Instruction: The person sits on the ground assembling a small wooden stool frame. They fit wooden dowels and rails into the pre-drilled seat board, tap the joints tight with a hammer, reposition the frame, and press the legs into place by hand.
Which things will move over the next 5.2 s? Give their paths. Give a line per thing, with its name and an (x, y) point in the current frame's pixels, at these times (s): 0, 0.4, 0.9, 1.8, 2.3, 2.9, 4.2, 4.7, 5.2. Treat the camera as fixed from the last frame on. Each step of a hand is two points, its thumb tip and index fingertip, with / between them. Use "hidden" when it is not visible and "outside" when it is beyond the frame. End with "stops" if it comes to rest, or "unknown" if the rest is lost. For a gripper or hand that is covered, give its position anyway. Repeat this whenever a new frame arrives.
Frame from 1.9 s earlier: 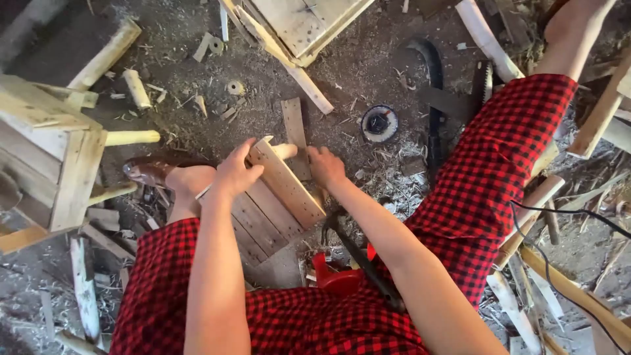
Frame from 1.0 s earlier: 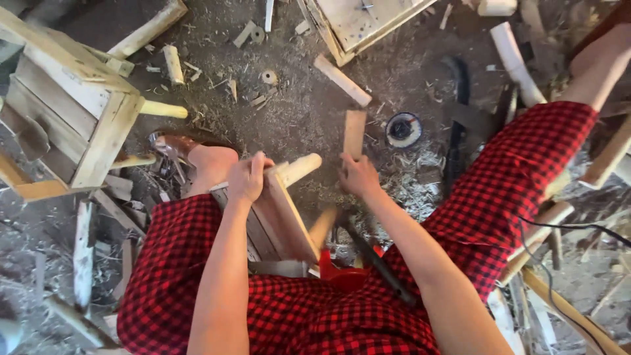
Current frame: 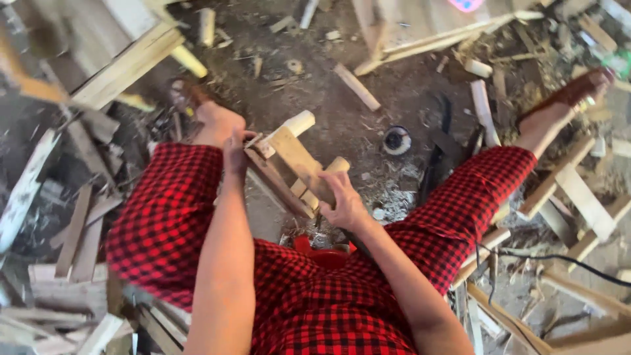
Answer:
small wooden stool: (288, 177) (273, 183) (287, 171) (307, 156) (307, 156) (307, 156) (316, 146) (324, 144) (336, 164)
flat wooden slat: (301, 165) (279, 173) (288, 166) (305, 149) (308, 158) (311, 154) (409, 150) (406, 141) (421, 145)
left hand: (237, 129)/(259, 138) (222, 138)/(245, 139) (224, 131)/(253, 137) (246, 132)/(257, 126) (263, 141)/(266, 141) (258, 138)/(263, 139) (341, 185)/(339, 144) (328, 168)/(311, 141) (306, 159)/(300, 145)
right hand: (322, 207)/(320, 175) (337, 186)/(336, 172) (330, 182)/(329, 171) (337, 167)/(328, 160) (353, 159)/(348, 149) (355, 187)/(360, 164) (402, 189)/(406, 174) (401, 186)/(409, 168) (414, 187)/(421, 169)

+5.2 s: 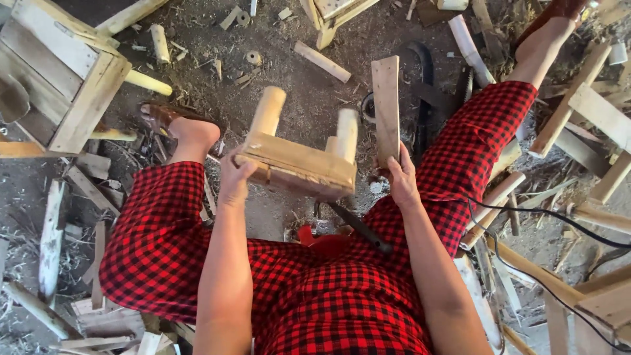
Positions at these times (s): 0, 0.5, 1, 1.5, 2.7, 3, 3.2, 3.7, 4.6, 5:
small wooden stool: (299, 158) (291, 151) (272, 137) (270, 170) (245, 174) stops
flat wooden slat: (386, 111) (363, 119) (397, 114) (335, 142) (259, 176) (262, 172) stops
left hand: (267, 161)/(260, 148) (217, 144)/(226, 135) (320, 177)/(303, 151) (318, 205)/(302, 172) (213, 177)/(217, 169) (207, 172)/(210, 163) (214, 169)/(216, 162) (219, 170)/(219, 167) (214, 168)/(215, 166) (211, 171)/(217, 167)
right hand: (390, 156)/(394, 136) (379, 162)/(382, 144) (398, 157)/(407, 139) (362, 176)/(360, 158) (301, 196)/(290, 187) (317, 173)/(308, 169) (315, 173)/(309, 166) (311, 184)/(305, 168) (317, 191)/(312, 166) (317, 193)/(311, 167)

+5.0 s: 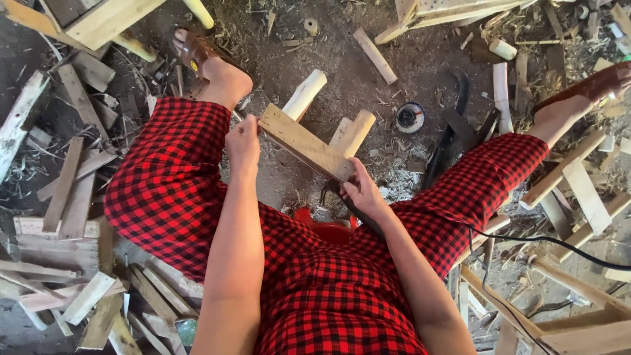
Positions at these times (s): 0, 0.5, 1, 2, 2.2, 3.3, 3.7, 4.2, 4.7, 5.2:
small wooden stool: (314, 136) (311, 130) (322, 128) (447, 128) (430, 125) (421, 105) (419, 97) (423, 108) (429, 110) (438, 112)
flat wooden slat: (306, 143) (303, 139) (303, 143) (368, 129) (366, 125) (358, 131) (383, 120) (374, 128) (378, 125) (392, 125)
left hand: (251, 122)/(257, 120) (270, 145)/(266, 116) (274, 136)/(268, 126) (398, 156)/(413, 114) (384, 153)/(402, 104) (381, 149)/(384, 127) (405, 142)/(400, 111) (398, 140)/(381, 115) (403, 139)/(390, 110) (416, 140)/(403, 115)
right hand: (348, 184)/(351, 156) (338, 187)/(351, 155) (344, 174)/(354, 153) (494, 197)/(514, 192) (504, 207)/(527, 200) (390, 150)/(397, 118) (371, 144)/(382, 119) (378, 140)/(395, 109) (379, 140)/(400, 110) (387, 150)/(407, 121)

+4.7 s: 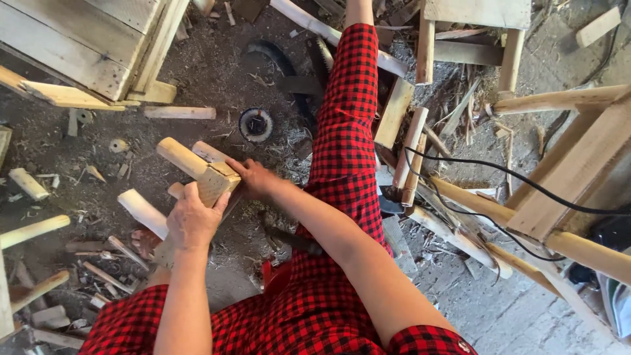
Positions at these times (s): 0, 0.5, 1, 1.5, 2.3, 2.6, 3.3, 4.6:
small wooden stool: (192, 187) (195, 189) (192, 191) (192, 195) (184, 193) (185, 184) (190, 175) (174, 211)
flat wooden slat: (197, 212) (200, 207) (195, 213) (194, 218) (189, 218) (191, 213) (193, 207) (183, 235)
left hand: (230, 195)/(197, 188) (233, 193)/(204, 187) (233, 201)/(204, 190) (231, 204)/(206, 190) (229, 198)/(202, 190) (218, 193)/(203, 179) (214, 186)/(208, 173) (216, 203)/(216, 199)
right hand: (239, 193)/(227, 156) (249, 194)/(240, 159) (244, 188)/(232, 169) (239, 188)/(231, 177) (283, 121)/(278, 110) (273, 130)/(269, 127) (271, 128)/(268, 126) (226, 194)/(217, 185)

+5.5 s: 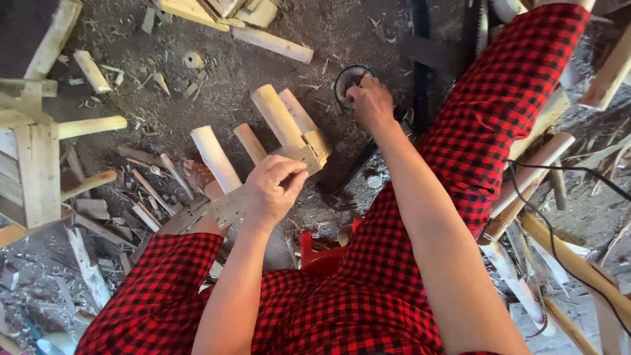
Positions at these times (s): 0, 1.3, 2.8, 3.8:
small wooden stool: (262, 150) (258, 145) (253, 142) (252, 142)
right hand: (356, 94)/(351, 97) (354, 88)/(358, 87) (357, 99)/(354, 95) (346, 106)/(351, 101)

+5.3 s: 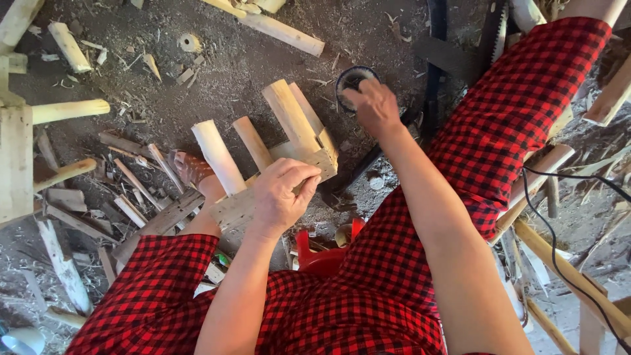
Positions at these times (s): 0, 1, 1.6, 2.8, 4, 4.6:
small wooden stool: (266, 148) (267, 153) (266, 162) stops
right hand: (351, 94)/(353, 92) (351, 95)/(353, 96) (368, 101)/(361, 98) (377, 107)/(367, 102) (359, 119)/(364, 108) (366, 103)/(364, 100)

